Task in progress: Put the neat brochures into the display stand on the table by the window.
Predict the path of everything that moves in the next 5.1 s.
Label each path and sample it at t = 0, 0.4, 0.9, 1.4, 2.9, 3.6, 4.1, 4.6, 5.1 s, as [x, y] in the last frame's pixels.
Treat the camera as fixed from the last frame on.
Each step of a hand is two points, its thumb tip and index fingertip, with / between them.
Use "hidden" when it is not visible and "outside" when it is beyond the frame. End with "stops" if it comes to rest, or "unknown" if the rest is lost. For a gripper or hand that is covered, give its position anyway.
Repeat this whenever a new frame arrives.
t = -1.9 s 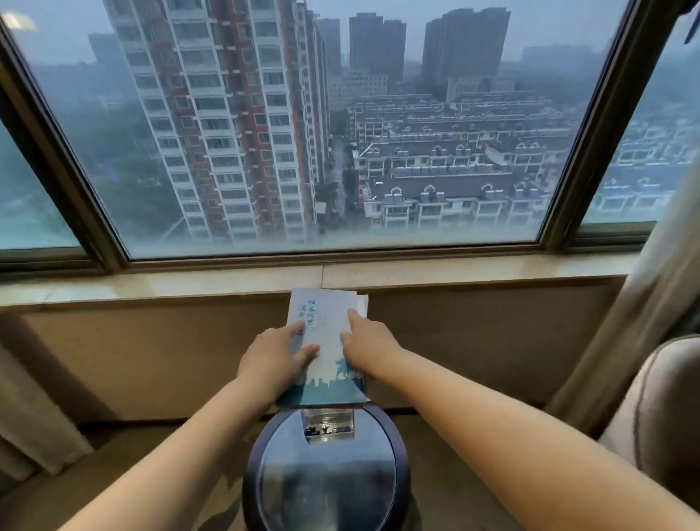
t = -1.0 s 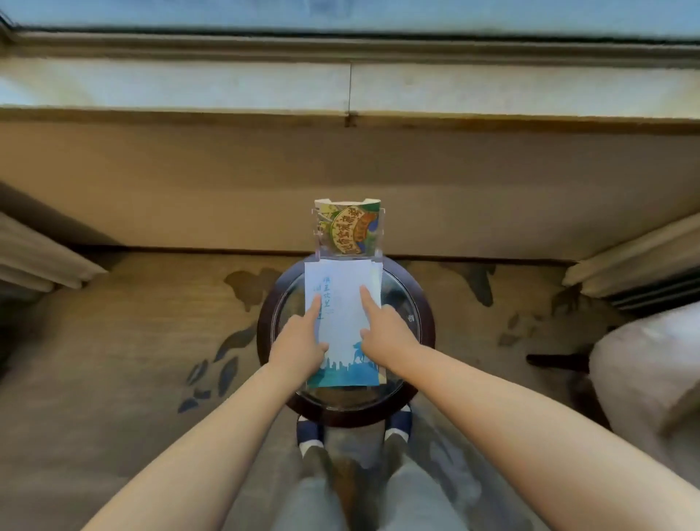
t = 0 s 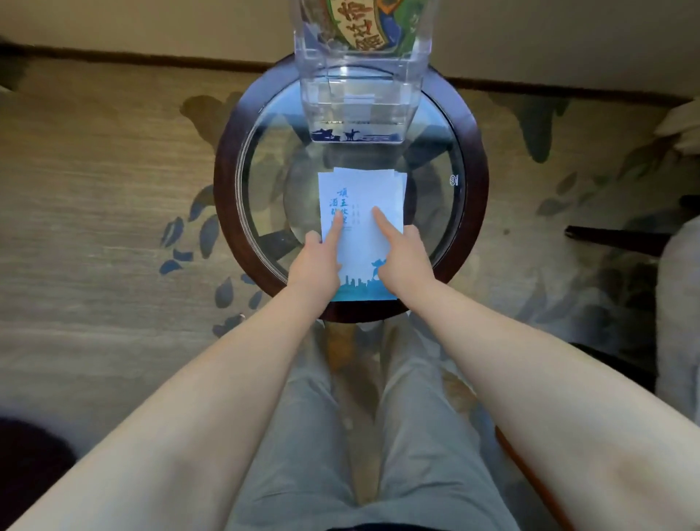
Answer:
white and teal booklets: [362, 234] [362, 226] [361, 230] [359, 229] [367, 256] [340, 149] outside outside [360, 0]
left hand: [334, 264]/[335, 210] [333, 251]/[336, 202] [331, 249]/[338, 200] [349, 236]/[335, 193] [333, 227]/[349, 196] [261, 26]/outside outside outside outside
right hand: [384, 262]/[379, 208] [381, 249]/[378, 206] [371, 250]/[378, 210] [389, 243]/[380, 219] [393, 218]/[366, 200] outside outside outside [443, 72]/[420, 9]

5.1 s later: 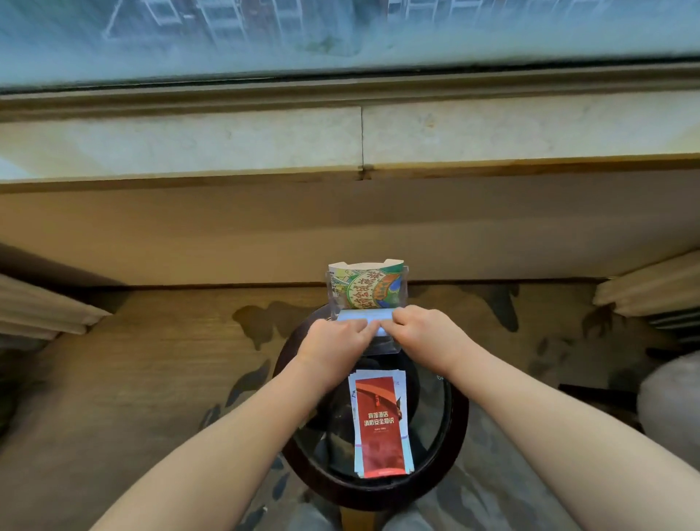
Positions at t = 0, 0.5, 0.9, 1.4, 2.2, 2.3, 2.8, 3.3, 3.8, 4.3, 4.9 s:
white and teal booklets: [366, 320] [375, 341] [372, 348] [378, 321] [371, 313] [372, 312] [366, 300] stops
red-covered brochure stack: [381, 424] [381, 424] [381, 424] [381, 424] [381, 424] [381, 424] [381, 424] [381, 424] [378, 419] [384, 428] [376, 396]
left hand: [358, 334]/[381, 305] [354, 416]/[372, 374] [355, 405]/[371, 370] [359, 323]/[374, 299] [351, 335]/[357, 287] [353, 337]/[359, 290] [354, 342]/[360, 296] [359, 399]/[367, 363] [373, 423]/[348, 391] [380, 414]/[372, 404] [367, 402]/[364, 393]
right hand: [410, 352]/[394, 333] [412, 381]/[398, 363] [409, 382]/[397, 366] [410, 342]/[390, 318] [396, 347]/[380, 291] [387, 345]/[379, 291] [392, 346]/[391, 297] [406, 417]/[397, 372] [400, 430]/[399, 396] [393, 420]/[407, 398] [391, 403]/[397, 378]

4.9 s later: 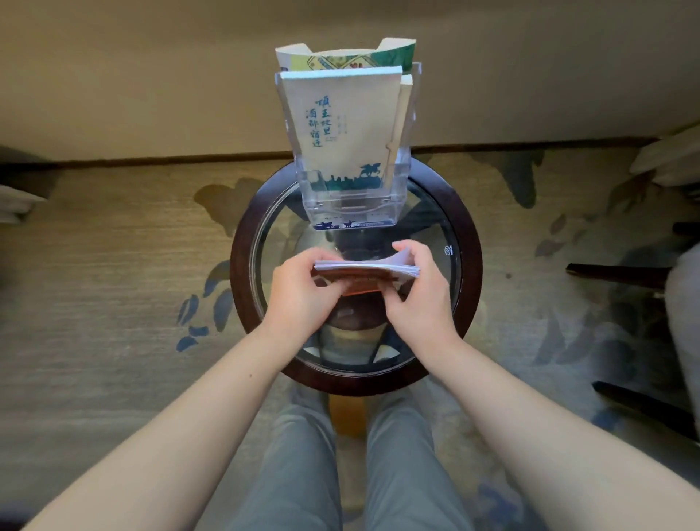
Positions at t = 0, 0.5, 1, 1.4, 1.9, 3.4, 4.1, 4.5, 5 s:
red-covered brochure stack: [364, 275] [360, 279] [364, 278] [352, 223] [363, 176] [354, 166] [356, 177] [353, 173] [356, 167]
left hand: [352, 282]/[347, 270] [330, 277]/[343, 273] [331, 308]/[338, 300] [318, 241]/[328, 228] [339, 173]/[348, 153] [329, 154]/[328, 119] [328, 186]/[333, 140] [326, 204]/[328, 127] [327, 188]/[273, 115]
right hand: [386, 282]/[394, 247] [395, 285]/[382, 278] [397, 312]/[385, 303] [373, 233]/[368, 217] [387, 197]/[382, 179] [362, 176]/[358, 141] [371, 181]/[366, 136] [384, 205]/[371, 128] [381, 183]/[422, 106]

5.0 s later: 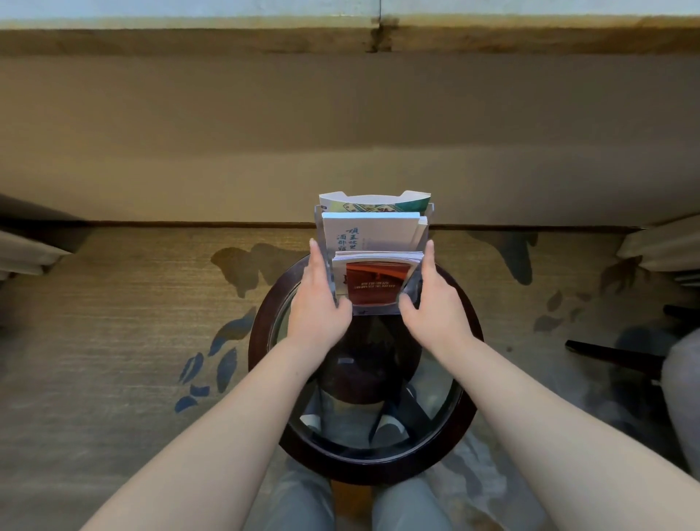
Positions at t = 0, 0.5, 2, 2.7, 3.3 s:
left hand: [350, 293]/[310, 236] [358, 279]/[309, 224] [341, 294]/[320, 245] [325, 301]/[318, 240] [328, 311]/[322, 252]
right hand: [397, 293]/[435, 235] [393, 282]/[426, 229] [406, 292]/[426, 249] [412, 296]/[425, 246] [413, 314]/[424, 257]

